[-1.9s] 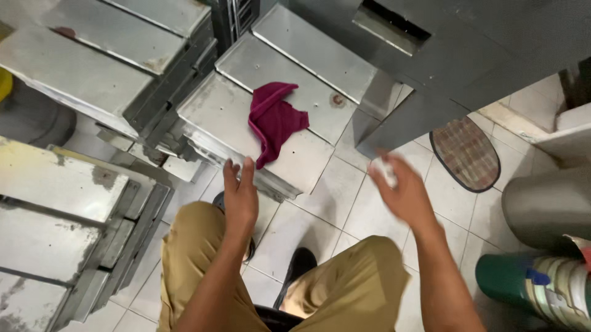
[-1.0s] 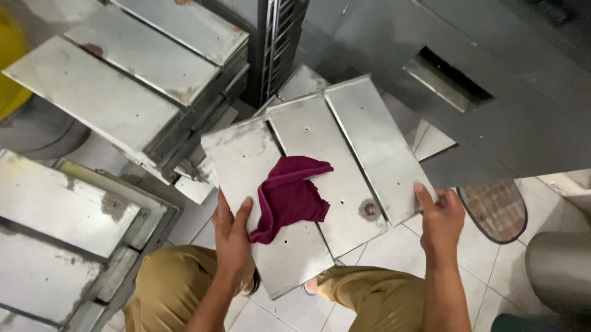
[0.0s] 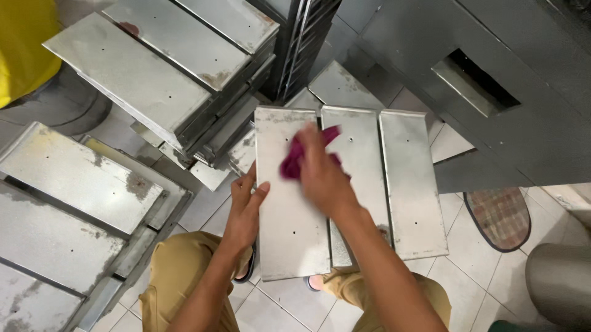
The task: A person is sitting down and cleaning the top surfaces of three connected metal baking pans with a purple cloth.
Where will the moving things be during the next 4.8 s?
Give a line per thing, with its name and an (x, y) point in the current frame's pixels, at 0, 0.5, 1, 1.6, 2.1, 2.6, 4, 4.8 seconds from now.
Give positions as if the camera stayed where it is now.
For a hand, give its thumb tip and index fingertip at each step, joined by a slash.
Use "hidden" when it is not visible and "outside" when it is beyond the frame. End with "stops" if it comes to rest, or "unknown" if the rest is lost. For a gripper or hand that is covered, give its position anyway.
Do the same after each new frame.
purple cloth: (305, 155) (276, 132) (302, 132) (275, 143) (302, 141) (281, 154) (302, 135) (264, 166)
left hand: (267, 183)/(257, 162) (268, 182)/(260, 165) (260, 174)/(261, 163) (259, 175)/(261, 169) (262, 173)/(262, 164) (257, 173)/(258, 162) (261, 172)/(272, 173) (261, 184)/(262, 171)
right hand: (304, 162)/(305, 133) (266, 137)/(265, 120) (299, 135)/(297, 113) (267, 150)/(259, 125) (293, 146)/(295, 121) (283, 154)/(276, 134) (309, 143)/(313, 117) (265, 170)/(260, 147)

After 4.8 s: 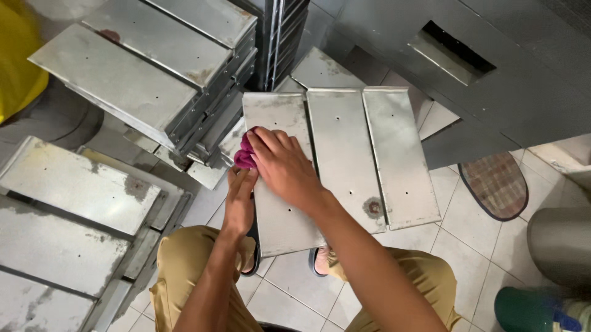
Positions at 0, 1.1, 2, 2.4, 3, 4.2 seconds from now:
purple cloth: (251, 150) (296, 129) (273, 142) (288, 119) (292, 142) (281, 136)
left hand: (252, 170)/(253, 160) (254, 163)/(254, 149) (252, 109)/(259, 92) (256, 103)/(247, 91) stops
right hand: (254, 156)/(247, 134) (293, 142)/(298, 121) (267, 146)/(264, 130) (291, 120)/(286, 107) (294, 148)/(287, 134) (282, 140)/(280, 127)

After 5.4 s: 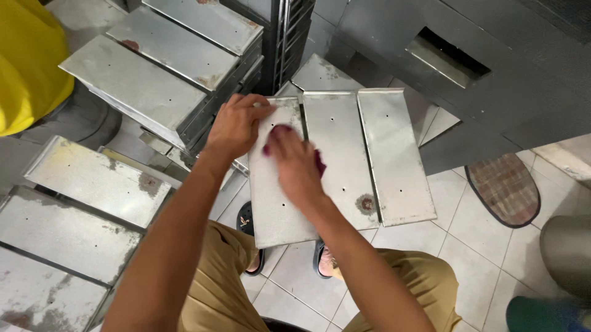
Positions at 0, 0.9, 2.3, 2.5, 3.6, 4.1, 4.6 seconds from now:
purple cloth: (286, 141) (298, 141) (295, 157) (271, 169) (302, 149) (292, 147) (289, 113)
left hand: (258, 115)/(273, 112) (264, 119)/(274, 111) (272, 129)/(278, 121) stops
right hand: (279, 156)/(266, 138) (292, 150)/(287, 142) (289, 170)/(286, 158) (275, 178)/(267, 168) (300, 157)/(299, 148) (291, 156)/(288, 147) (290, 117)/(289, 114)

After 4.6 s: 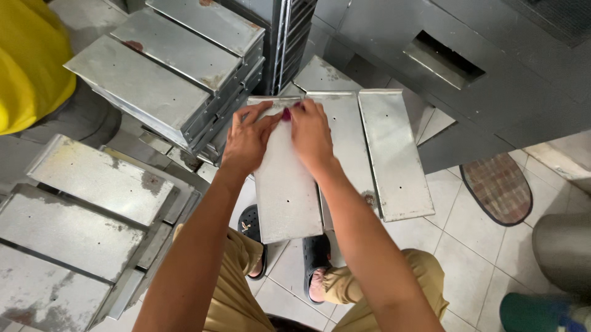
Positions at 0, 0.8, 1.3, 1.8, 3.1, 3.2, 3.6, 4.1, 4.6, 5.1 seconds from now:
purple cloth: (292, 113) (291, 123) (294, 187) (277, 220) (294, 213) (285, 224) (319, 213) (361, 166) (321, 113) (327, 105)
left hand: (275, 125)/(281, 116) (275, 125)/(281, 117) (274, 128)/(281, 118) (273, 126)/(282, 118) (288, 130)/(287, 122) (286, 128)/(282, 119) (294, 137)/(282, 117) (328, 154)/(295, 124) (325, 149)/(295, 124) (322, 150)/(293, 124)
right hand: (293, 116)/(292, 114) (293, 127)/(292, 130) (291, 193)/(283, 185) (278, 236)/(266, 223) (291, 227)/(281, 215) (285, 236)/(273, 226) (317, 225)/(309, 211) (362, 175)/(361, 162) (320, 122)/(316, 109) (329, 114)/(327, 104)

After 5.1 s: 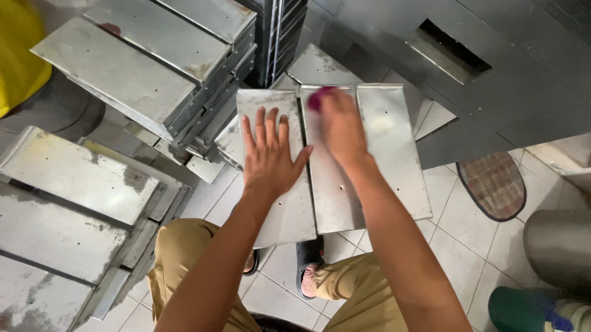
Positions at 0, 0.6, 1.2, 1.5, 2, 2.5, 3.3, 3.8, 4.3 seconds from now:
purple cloth: (321, 99) (333, 95) (321, 93) (306, 93) (312, 96) (333, 96) (339, 106) (316, 110) (348, 109)
left hand: (314, 149)/(283, 120) (315, 148)/(297, 127) (314, 148)/(301, 130) (314, 150)/(302, 129) (306, 144)/(303, 130) (301, 145)/(303, 128) (311, 146)/(293, 118) (309, 146)/(292, 119) (298, 135)/(294, 118)
right hand: (323, 109)/(321, 98) (327, 102)/(328, 95) (319, 108)/(317, 99) (305, 108)/(298, 97) (315, 110)/(308, 104) (327, 107)/(327, 100) (334, 117)/(332, 109) (318, 126)/(315, 112) (347, 122)/(348, 107)

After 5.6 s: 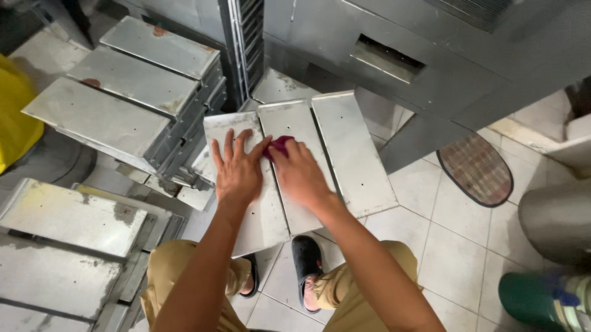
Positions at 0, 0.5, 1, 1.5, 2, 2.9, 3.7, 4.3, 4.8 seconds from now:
purple cloth: (280, 147) (297, 134) (314, 137) (288, 161) (307, 152) (303, 125) (295, 110) (306, 153) (310, 140)
left hand: (255, 158)/(270, 139) (258, 155)/(274, 136) (271, 152)/(272, 137) (268, 151)/(272, 136) (278, 152)/(274, 137) (279, 151)/(273, 136) (278, 150)/(272, 136) (272, 150)/(273, 135) (268, 145)/(270, 135)
right hand: (279, 164)/(270, 151) (291, 149)/(289, 136) (314, 147)/(310, 138) (301, 150)/(304, 144) (294, 164)/(293, 146) (304, 130)/(301, 120) (299, 111)/(295, 108) (308, 155)/(304, 150) (312, 148)/(309, 139)

